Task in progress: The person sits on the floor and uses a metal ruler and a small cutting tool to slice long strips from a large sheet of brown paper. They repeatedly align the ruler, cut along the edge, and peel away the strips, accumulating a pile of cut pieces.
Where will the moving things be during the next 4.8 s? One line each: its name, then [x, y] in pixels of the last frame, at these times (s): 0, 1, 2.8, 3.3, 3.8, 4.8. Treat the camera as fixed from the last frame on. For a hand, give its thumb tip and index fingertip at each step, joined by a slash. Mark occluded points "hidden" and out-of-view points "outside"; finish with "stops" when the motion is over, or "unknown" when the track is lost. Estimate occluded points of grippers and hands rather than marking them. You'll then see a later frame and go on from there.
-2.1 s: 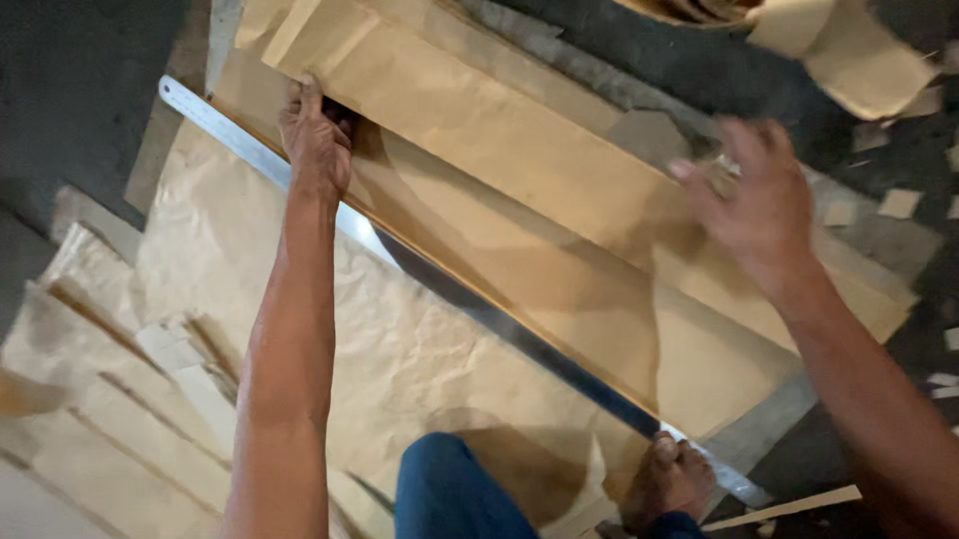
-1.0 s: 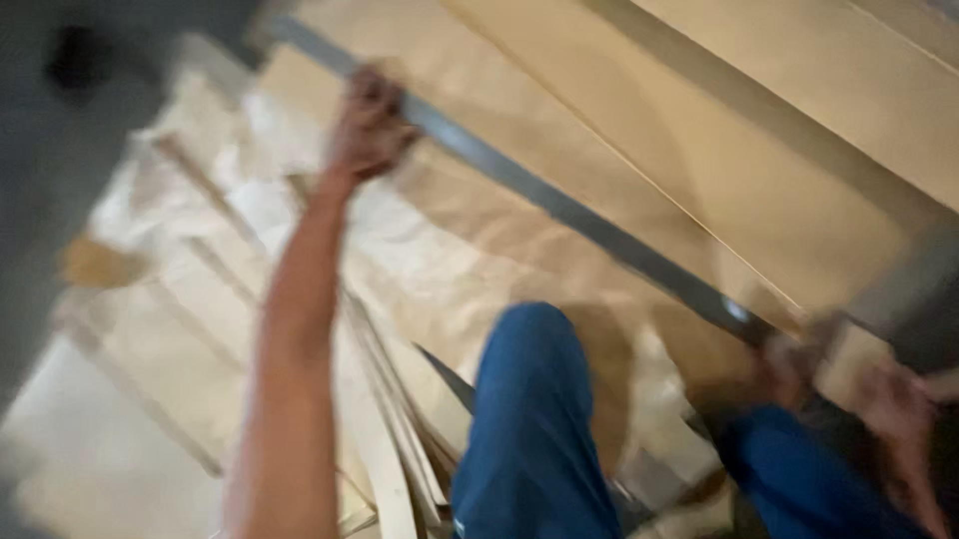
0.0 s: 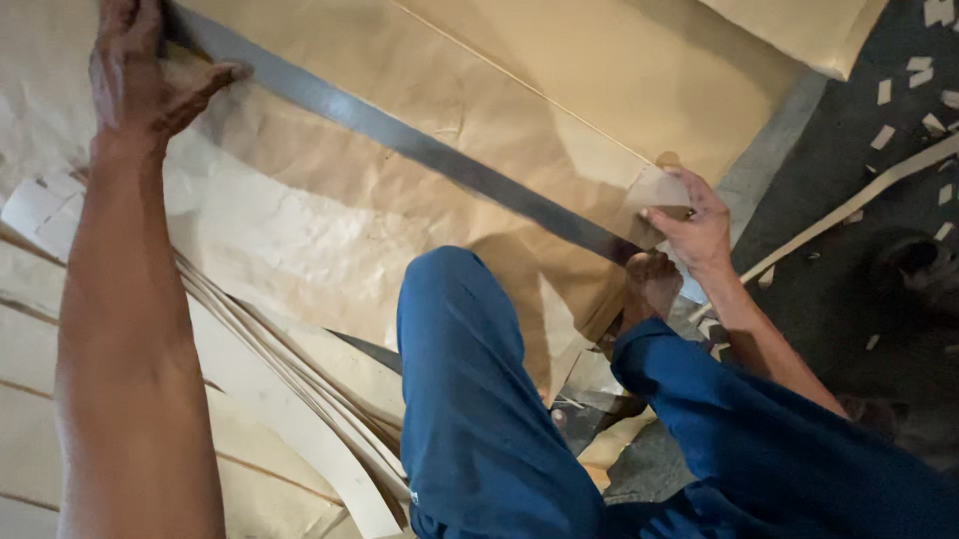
long metal ruler: [420, 147] [398, 119] hidden [428, 166] [405, 152] [376, 106]
small cardboard square: [656, 202] [662, 196] [529, 109] [636, 216] [651, 219] outside
long brown paper strip: [465, 97] [465, 97] [465, 97] [465, 97] [465, 97] [375, 45]
left hand: [238, 76]/outside [264, 63]/outside unknown
right hand: [647, 213]/[666, 171] [668, 180]/[682, 154] [525, 98]/[531, 60] [640, 213]/[651, 183] [640, 211]/[657, 178] outside

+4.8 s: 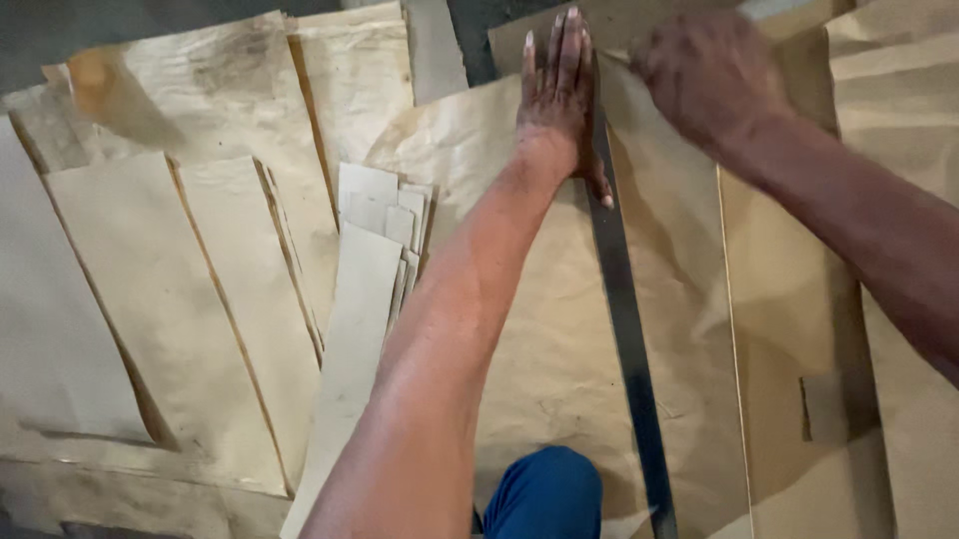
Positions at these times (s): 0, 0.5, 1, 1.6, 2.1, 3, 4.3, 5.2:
long metal ruler: [622, 307] [618, 288] [623, 298] [629, 330] [630, 325] [632, 333] [628, 337] [647, 440]
long brown paper strip: [682, 314] [679, 284] [691, 256] [689, 217] [660, 249] [659, 206] [680, 247] [654, 292]
left hand: [601, 197]/[580, 31] [599, 214]/[578, 61] [598, 208]/[580, 69] [589, 163]/[582, 62] [583, 146]/[578, 53] [584, 161]/[579, 49] [625, 264]/[605, 176] [651, 364]/[631, 303]
right hand: [650, 65]/[654, 61] [634, 140]/[652, 133] [671, 172]/[681, 161] [655, 135]/[627, 106] [615, 228]/[613, 229] [686, 206]/[661, 203] [710, 157]/[700, 158] [701, 383]/[700, 381]

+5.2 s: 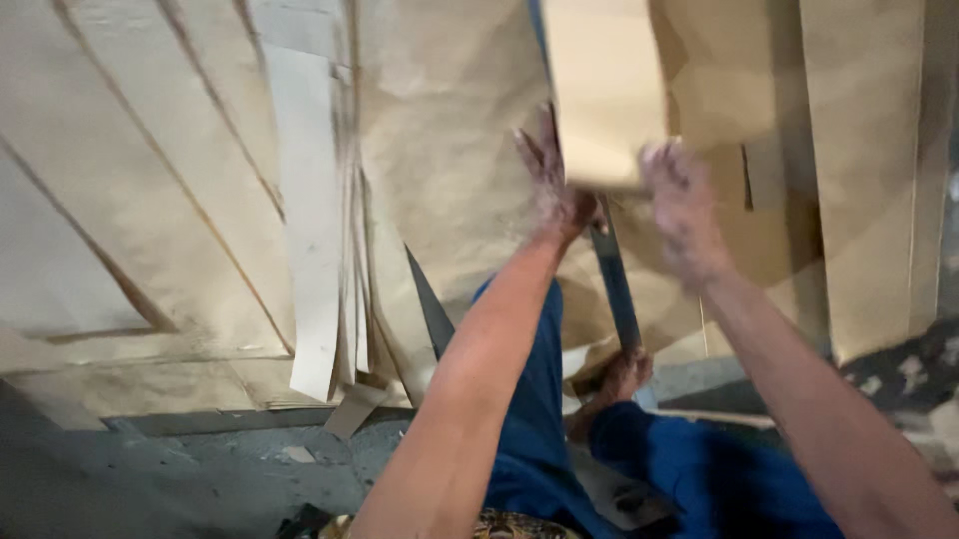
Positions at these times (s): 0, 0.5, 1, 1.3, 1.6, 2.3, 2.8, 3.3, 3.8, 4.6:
long metal ruler: [607, 247] [575, 136] [564, 178] [559, 202] [557, 191] [547, 170] [572, 128] [593, 143] [593, 143] [600, 204]
small cardboard square: [770, 175] [770, 175] [770, 175] [770, 175] [770, 175] [770, 175] [770, 175] [770, 175] [770, 175] [744, 245]
long brown paper strip: [607, 97] [638, 121] [602, 274] [598, 167] [600, 239] [611, 262] [674, 396] [640, 280] [879, 154] [868, 144]
left hand: [610, 181]/[587, 118] [607, 237]/[583, 156] [564, 228]/[569, 185] [604, 322]/[578, 229] [612, 305]/[600, 249] [596, 288]/[577, 244] [626, 295]/[597, 210] [617, 221]/[661, 219] outside [479, 118]/[582, 21]
right hand: [658, 190]/[660, 194] [628, 106]/[648, 98] [660, 342]/[640, 329] [625, 242]/[646, 215] [640, 328]/[630, 327] [647, 345]/[644, 330] [723, 450]/[709, 437] [681, 389]/[701, 334] [607, 329]/[596, 328] [720, 257]/[741, 240]

